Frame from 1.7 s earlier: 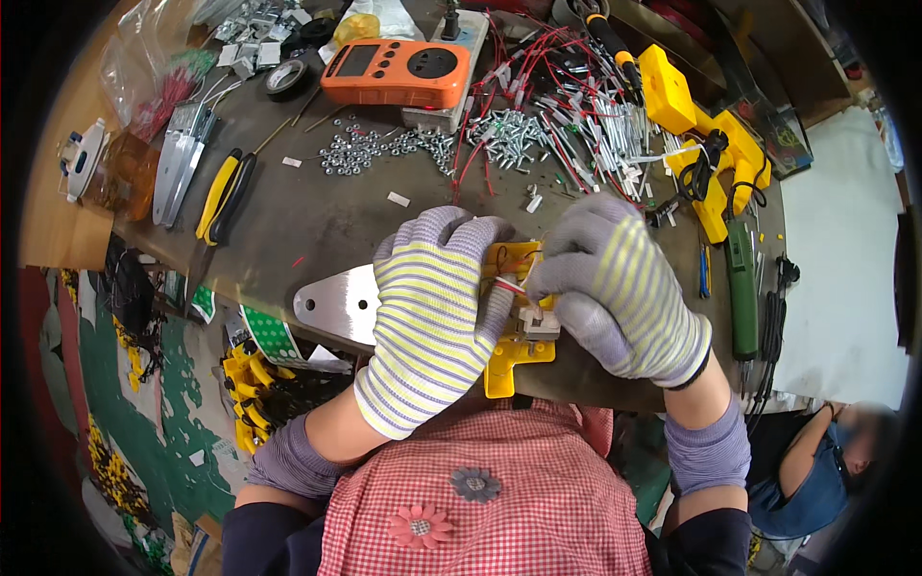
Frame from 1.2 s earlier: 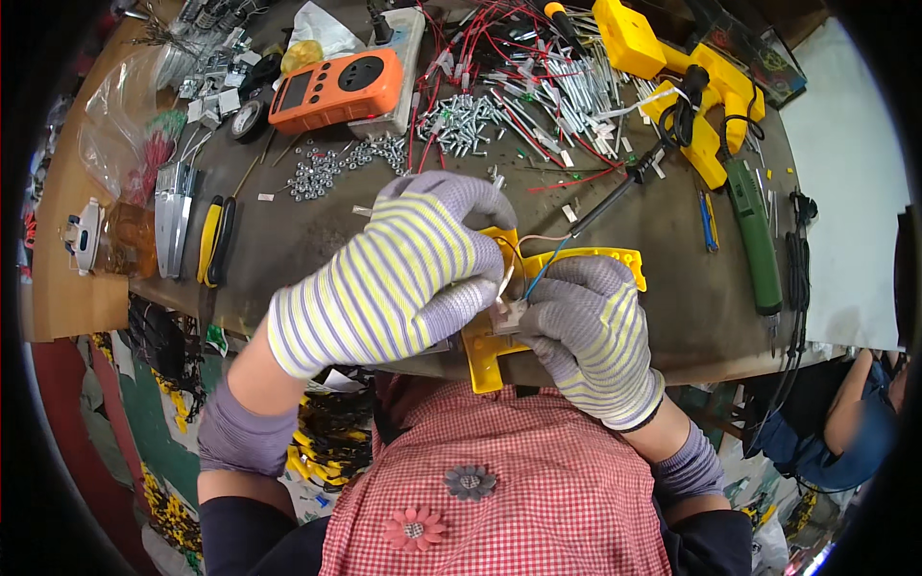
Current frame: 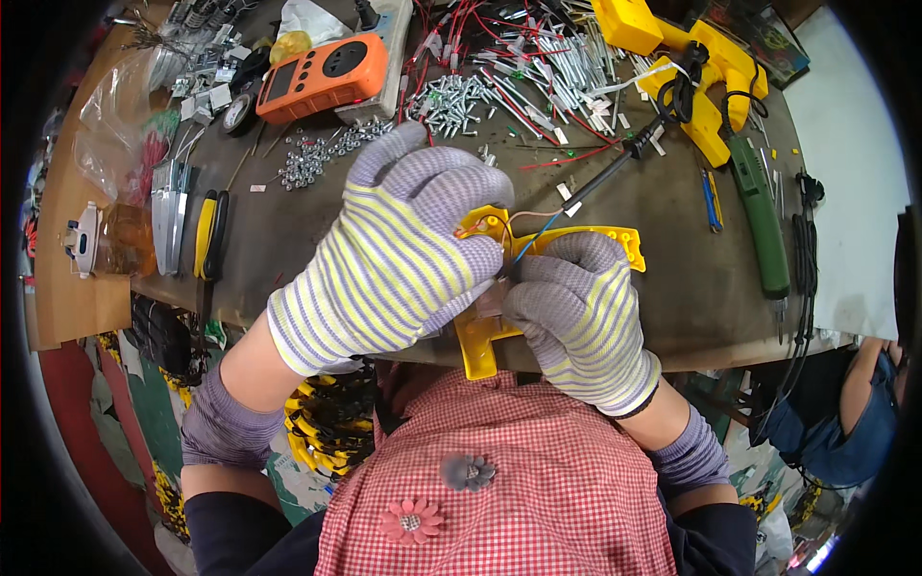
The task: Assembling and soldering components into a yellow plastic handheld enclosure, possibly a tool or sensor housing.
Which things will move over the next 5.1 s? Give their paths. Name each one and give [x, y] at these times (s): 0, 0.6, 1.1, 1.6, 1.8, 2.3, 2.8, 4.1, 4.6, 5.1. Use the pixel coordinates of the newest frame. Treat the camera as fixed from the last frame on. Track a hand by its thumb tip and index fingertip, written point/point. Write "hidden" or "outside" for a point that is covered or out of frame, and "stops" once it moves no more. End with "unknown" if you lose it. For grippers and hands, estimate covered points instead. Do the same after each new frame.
yellow housing half with metal heating plate: [484, 291] [478, 279] [486, 284] [494, 284] [495, 284] [490, 283] [482, 283] [492, 332] [483, 330] [490, 333]
white ceramic thermostat with wires: [494, 298] [505, 297] [500, 319] [514, 297] [506, 298] [497, 306] [500, 288] [492, 332] [480, 329] hidden
green electric screwdriver: [759, 222] [759, 222] [759, 222] [759, 222] [759, 222] [759, 222] [759, 222] [759, 222] [759, 222] [756, 202]
left hand: [476, 277]/[477, 256] [450, 338]/[436, 304] [473, 340]/[455, 287] [471, 348]/[474, 290] [471, 345]/[475, 286] [473, 346]/[466, 285] [465, 349]/[446, 267] [440, 399]/[425, 274] [466, 385]/[497, 353] [450, 362]/[423, 225]
right hand: [512, 319]/[501, 301] [532, 314]/[537, 282] [522, 345]/[521, 300] [505, 316]/[512, 283] [517, 329]/[505, 287] [524, 338]/[500, 313] [498, 334]/[508, 297] [527, 374]/[507, 347] [590, 362]/[631, 280] [761, 239]/[792, 189]

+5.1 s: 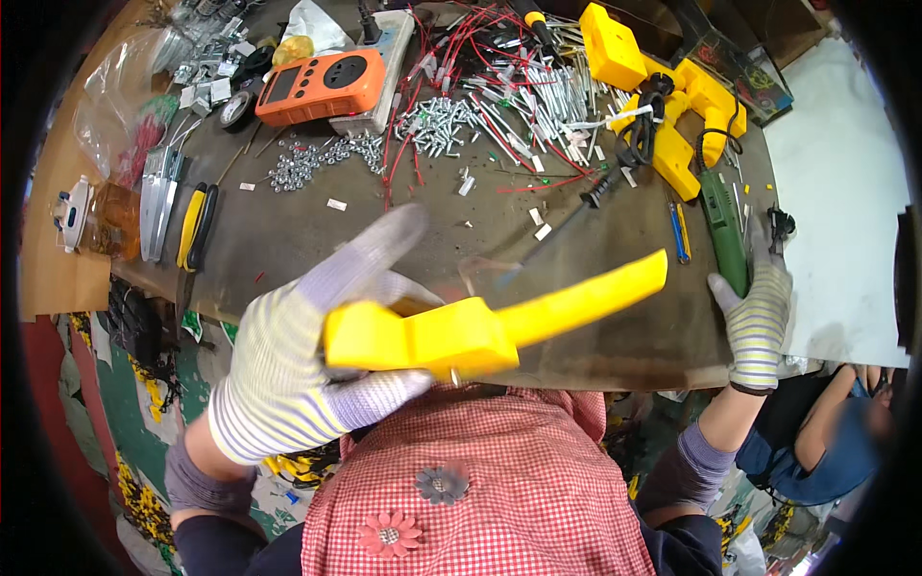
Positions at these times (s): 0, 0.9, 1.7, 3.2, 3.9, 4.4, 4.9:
yellow housing half with metal heating plate: [458, 340] [481, 348] [491, 334] [506, 328] stops
green electric screwdriver: [725, 235] [639, 153] [642, 434] [596, 516] [536, 516] [598, 527] [623, 480]
left hand: [419, 365]/[404, 235] [454, 342]/[445, 264] [460, 313]/[460, 276] [486, 318]/[454, 263] stops
right hand: [727, 269]/[762, 223] [663, 132]/[576, 40] outside/[796, 449] outside/[554, 524] outside/[478, 549] outside [639, 560]/outside

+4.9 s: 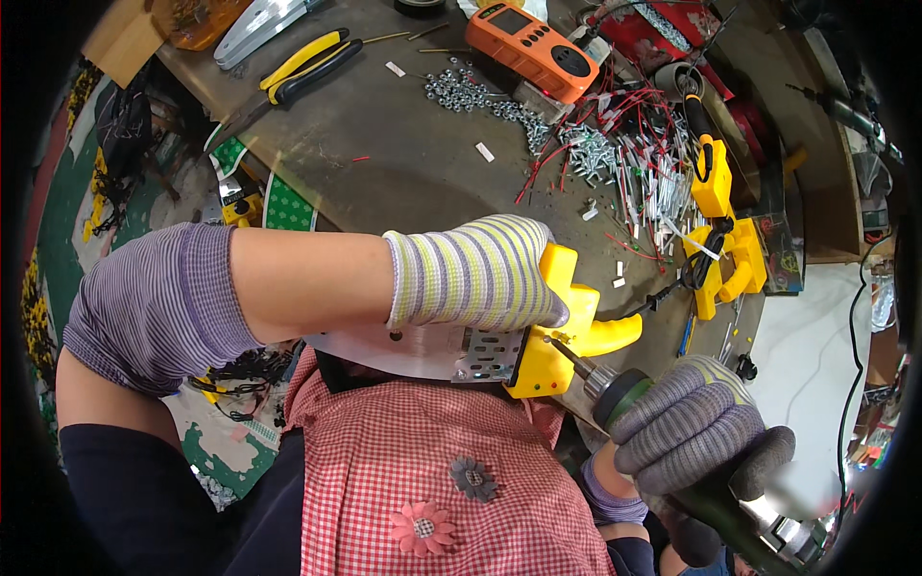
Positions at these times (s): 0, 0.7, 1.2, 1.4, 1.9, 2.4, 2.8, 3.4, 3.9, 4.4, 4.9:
yellow housing half with metal heating plate: [556, 340] [556, 340] [558, 337] [562, 320] [561, 334] [564, 345] [564, 345] [563, 335] [563, 337] [550, 332] [537, 323]
green electric screwdriver: [694, 461] [682, 476] [737, 480] [789, 349] [786, 343] [763, 424] [752, 431] [756, 405] [777, 385] [747, 392] [721, 333]
small silver screw: hidden hidden hidden hidden hidden [602, 317] [602, 321] [582, 320] stops
left hand: [557, 323]/[531, 266] [561, 325]/[535, 265] [556, 319]/[551, 258] [562, 296]/[560, 231] [573, 292]/[601, 225] [599, 322]/[601, 294] [572, 328]/[587, 303] [513, 388]/[554, 264] [505, 384]/[549, 266] [481, 372]/[545, 263] [464, 363]/[527, 252]
right hand: [666, 538]/[745, 478] [667, 542]/[696, 491] [758, 498]/[749, 467] [794, 375]/[801, 290] [802, 381]/[815, 276] [793, 513]/[860, 375] [765, 543]/[851, 383] [774, 479]/[764, 345] [745, 400]/[713, 325] [770, 392]/[752, 374] [752, 330]/[727, 311]

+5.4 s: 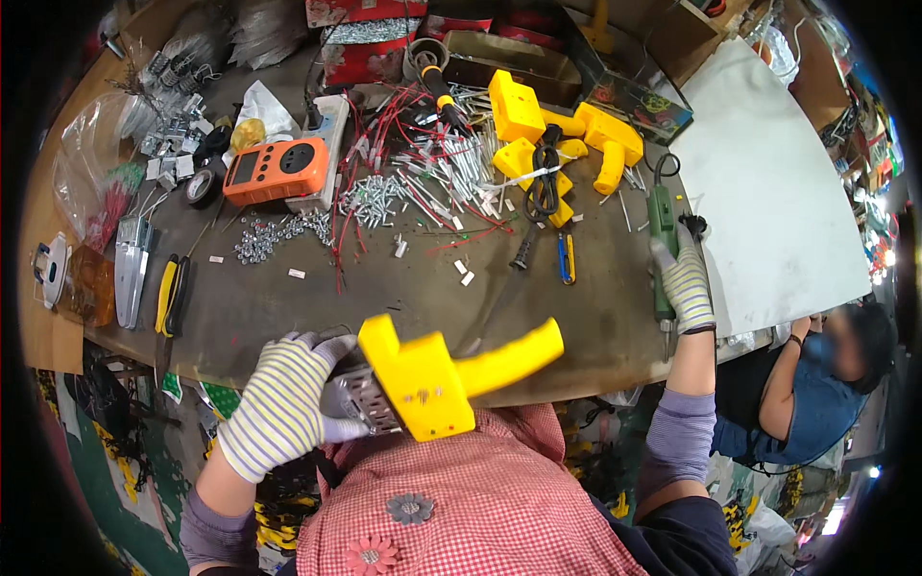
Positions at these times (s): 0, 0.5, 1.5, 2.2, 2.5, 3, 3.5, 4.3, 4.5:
yellow housing half with metal heating plate: [426, 386] [394, 423] [426, 356] [422, 351] [425, 351] [432, 346] [429, 349] stops
white ceramic thermostat with wires: hidden [383, 399] [422, 355] stops
green electric screwdriver: [664, 252] [674, 219] [628, 245] stops
bundled black power cord with white tie: [543, 179] [543, 179] [555, 172] [597, 277] [599, 282] [605, 277] [604, 278] [603, 283] [604, 288]
left hand: [360, 439]/[346, 356] [329, 435]/[323, 395] [385, 413]/[366, 303] [383, 412]/[365, 307] [458, 384]/[464, 312] [448, 371]/[455, 354] [437, 352]/[450, 335] [442, 374]/[457, 357] [428, 384]/[444, 363]
right hand: [656, 232]/[667, 224] [705, 187]/[673, 168] [531, 234]/[511, 214] [567, 327]/[574, 304] [555, 343]/[555, 323] [564, 339]/[554, 326] [538, 350]/[543, 325] [494, 324]/[483, 310] [493, 324]/[484, 313]

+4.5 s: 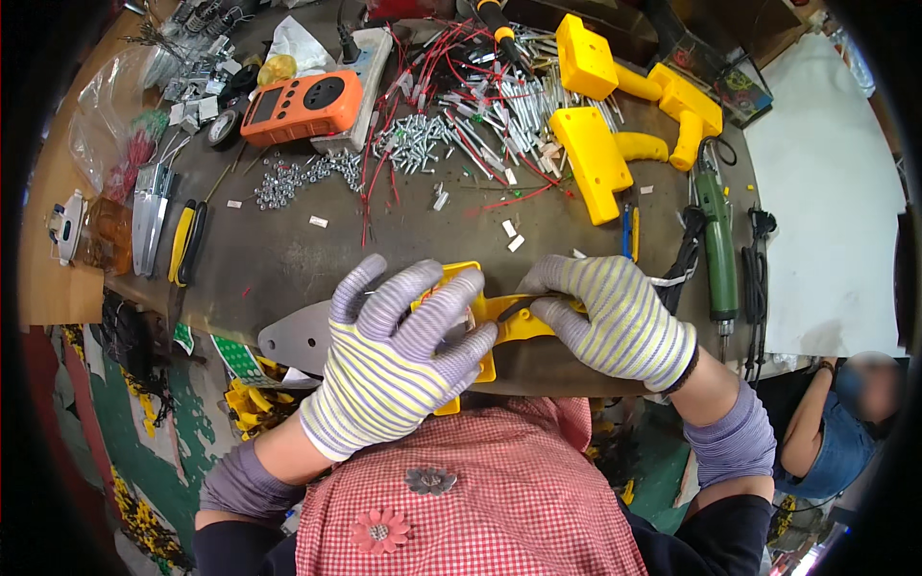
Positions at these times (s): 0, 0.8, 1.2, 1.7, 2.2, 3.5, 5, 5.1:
yellow housing half with metal heating plate: [461, 324] [462, 326] [456, 322] [461, 322] [462, 323] [458, 334] [434, 343] [432, 336]
yellow housing cover with handle: [592, 156] [592, 156] [592, 156] [595, 156] [768, 205] [468, 324] [443, 333] [440, 329]
left hand: [460, 358]/[481, 339] [460, 358]/[469, 321] [461, 365]/[471, 338] [457, 355]/[477, 331] [465, 355]/[483, 328] [458, 408]/[484, 289] [464, 401]/[464, 285] [463, 400]/[451, 276]
right hand: [543, 301]/[535, 286] [448, 335]/[434, 306] [480, 347]/[472, 315] [636, 139]/[609, 105] [714, 238]/[716, 165] [532, 315]/[526, 267] [475, 272]/[498, 271] [473, 261]/[486, 255]

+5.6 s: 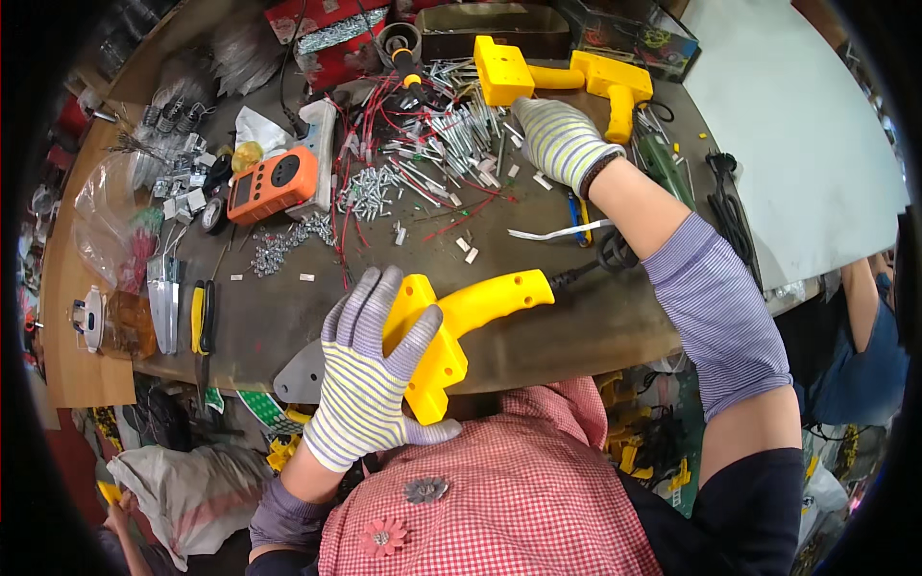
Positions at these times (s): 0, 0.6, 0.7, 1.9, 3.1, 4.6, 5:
yellow housing half with metal heating plate: [418, 353] [413, 349] [413, 349] [413, 349] [413, 349] [407, 340] [385, 347]
yellow housing cover with handle: [425, 343] [417, 341] [417, 341] [417, 341] [417, 341] [413, 330] [389, 338]
long silver screw: hidden [544, 105] [560, 107] [466, 358] [448, 342] stops
long silver screw: hidden hidden hidden [476, 268] [434, 279] hidden [404, 290]
left hand: [460, 424]/[436, 312] [502, 160]/[502, 147] [501, 152]/[501, 143] [451, 294]/[479, 252] [404, 295]/[411, 270] [375, 308]/[364, 285] [400, 321]/[383, 277]
right hand: [528, 132]/[526, 117] [545, 127]/[550, 100] [562, 132]/[565, 114] [499, 359]/[490, 345] [397, 189]/[384, 161] [429, 283]/[412, 269] [412, 290]/[397, 239]

